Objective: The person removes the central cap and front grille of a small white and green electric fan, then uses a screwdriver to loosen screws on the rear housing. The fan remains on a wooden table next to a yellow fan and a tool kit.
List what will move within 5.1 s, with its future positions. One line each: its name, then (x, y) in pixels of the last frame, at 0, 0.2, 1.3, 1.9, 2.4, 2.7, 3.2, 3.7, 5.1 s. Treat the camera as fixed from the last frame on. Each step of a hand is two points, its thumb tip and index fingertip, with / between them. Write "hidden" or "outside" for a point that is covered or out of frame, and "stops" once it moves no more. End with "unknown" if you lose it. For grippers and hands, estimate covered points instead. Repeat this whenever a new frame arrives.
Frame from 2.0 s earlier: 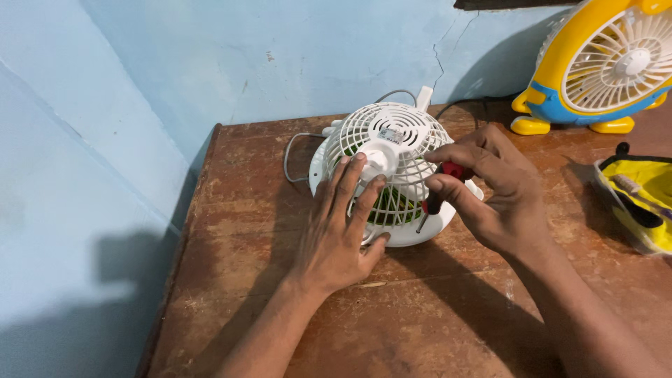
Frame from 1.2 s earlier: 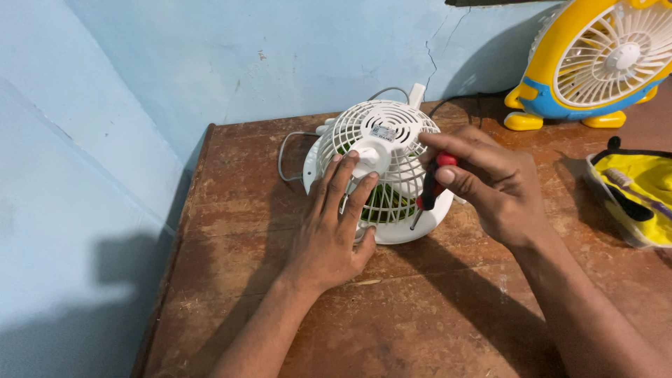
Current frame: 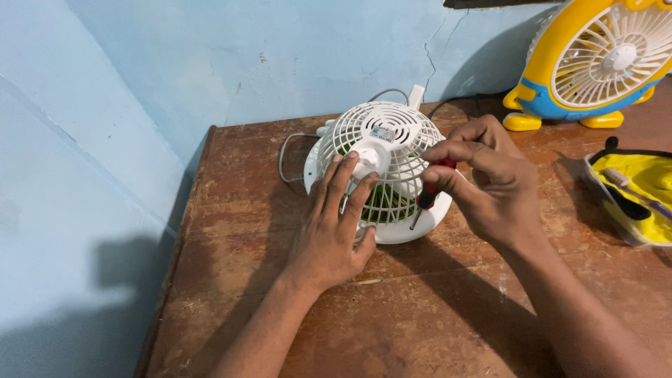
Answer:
right hand: (424, 176)/(426, 154) (438, 173)/(431, 151) (428, 174)/(432, 153) (433, 176)/(429, 157) (429, 172)/(430, 156) (443, 166)/(435, 149) (441, 165)/(435, 147) (428, 179)/(427, 154) (445, 161)/(435, 140)

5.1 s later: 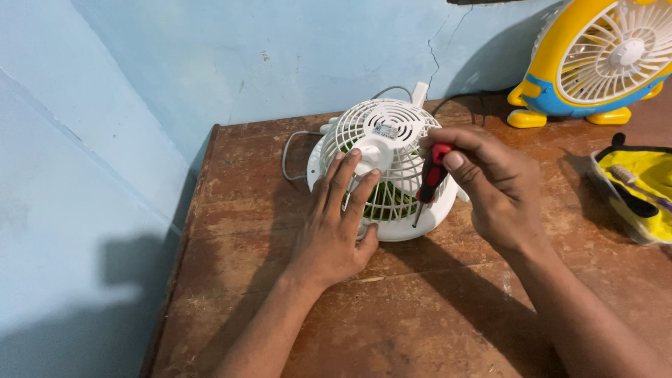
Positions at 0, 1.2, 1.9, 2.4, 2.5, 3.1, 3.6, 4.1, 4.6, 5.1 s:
right hand: (445, 160)/(435, 139) (442, 164)/(428, 148) (428, 184)/(429, 156) (451, 161)/(425, 143) (446, 162)/(423, 150) (441, 165)/(428, 135) (425, 175)/(428, 147) (418, 178)/(421, 151) (436, 168)/(428, 139) (436, 163)/(430, 138)

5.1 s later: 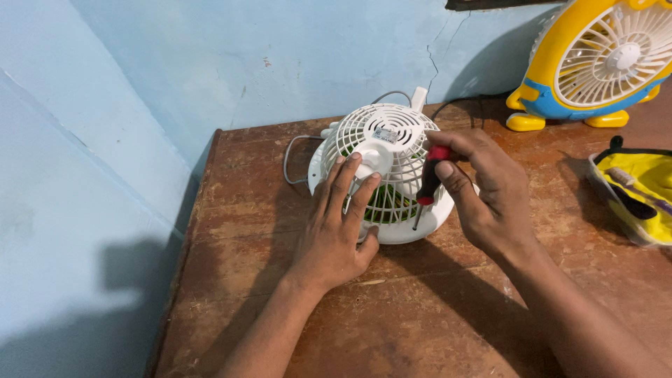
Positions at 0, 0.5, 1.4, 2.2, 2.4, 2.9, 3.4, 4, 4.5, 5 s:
right hand: (436, 166)/(430, 141) (439, 168)/(434, 142) (422, 182)/(431, 153) (433, 172)/(430, 146) (439, 168)/(431, 142) (447, 172)/(435, 135) (424, 178)/(431, 140) (444, 164)/(428, 150) (439, 169)/(426, 152) (435, 173)/(425, 149)

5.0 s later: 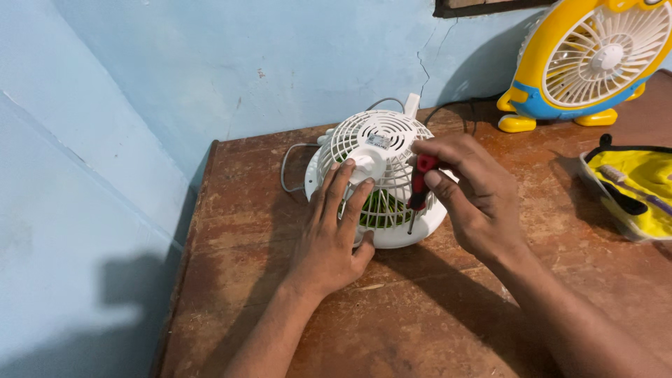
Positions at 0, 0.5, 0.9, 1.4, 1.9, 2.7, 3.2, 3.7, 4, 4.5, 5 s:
red and black screwdriver: (419, 189) (419, 189) (419, 192) (424, 190) (423, 192) (423, 190) (421, 187) (476, 162) (462, 164) (443, 182) (438, 187)
left hand: (364, 239)/(369, 183) (369, 236)/(369, 181) (367, 236)/(369, 180) (370, 234)/(368, 179) (367, 236)/(369, 181) (368, 236)/(368, 180) (365, 234)/(365, 178) (336, 218)/(352, 170) (328, 212)/(341, 168) (325, 210)/(339, 168) (360, 221)/(355, 173)
right hand: (427, 178)/(416, 155) (423, 181)/(419, 154) (415, 185)/(414, 157) (416, 181)/(416, 152) (408, 188)/(414, 156) (428, 177)/(417, 150) (428, 179)/(417, 141) (499, 141)/(497, 101) (480, 148)/(466, 121) (459, 164)/(441, 145) (430, 172)/(430, 151)

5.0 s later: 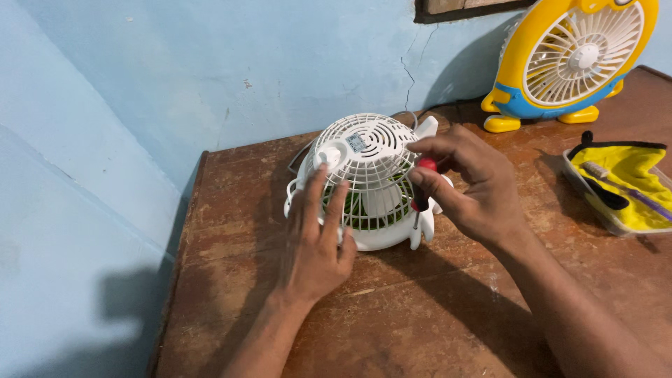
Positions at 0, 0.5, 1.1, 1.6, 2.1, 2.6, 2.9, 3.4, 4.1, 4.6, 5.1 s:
left hand: (349, 226)/(341, 179) (373, 246)/(366, 192) stops
right hand: (413, 176)/(412, 155) (412, 176)/(407, 161) (445, 153)/(430, 171) (437, 148)/(419, 167) (467, 137)/(434, 169) (444, 147)/(417, 157) (466, 138)/(432, 158) (450, 137)/(431, 166) (440, 150)/(425, 164) (455, 145)/(427, 157) (456, 147)/(416, 167)

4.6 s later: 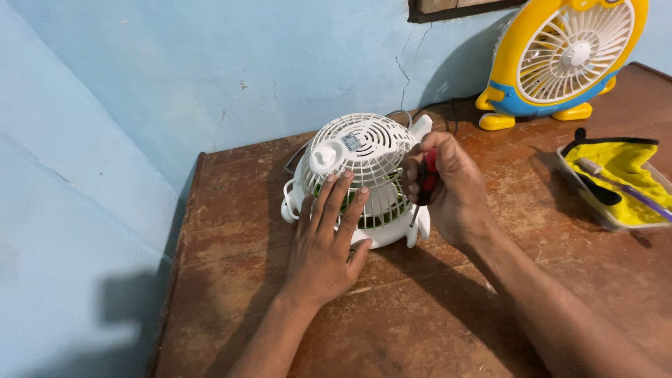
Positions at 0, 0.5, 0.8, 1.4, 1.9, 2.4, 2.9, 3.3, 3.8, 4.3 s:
red and black screwdriver: (426, 185) (420, 187) (422, 185) (424, 183) (412, 185) (415, 188) stops
right hand: (451, 142)/(423, 155) (453, 145)/(412, 165) (445, 149)/(425, 165) (446, 140)/(427, 153) (432, 154)/(414, 157) (399, 174)/(424, 157) (404, 170)/(409, 150) (422, 158)/(411, 147) (415, 160)/(410, 149) (408, 163)/(410, 152)

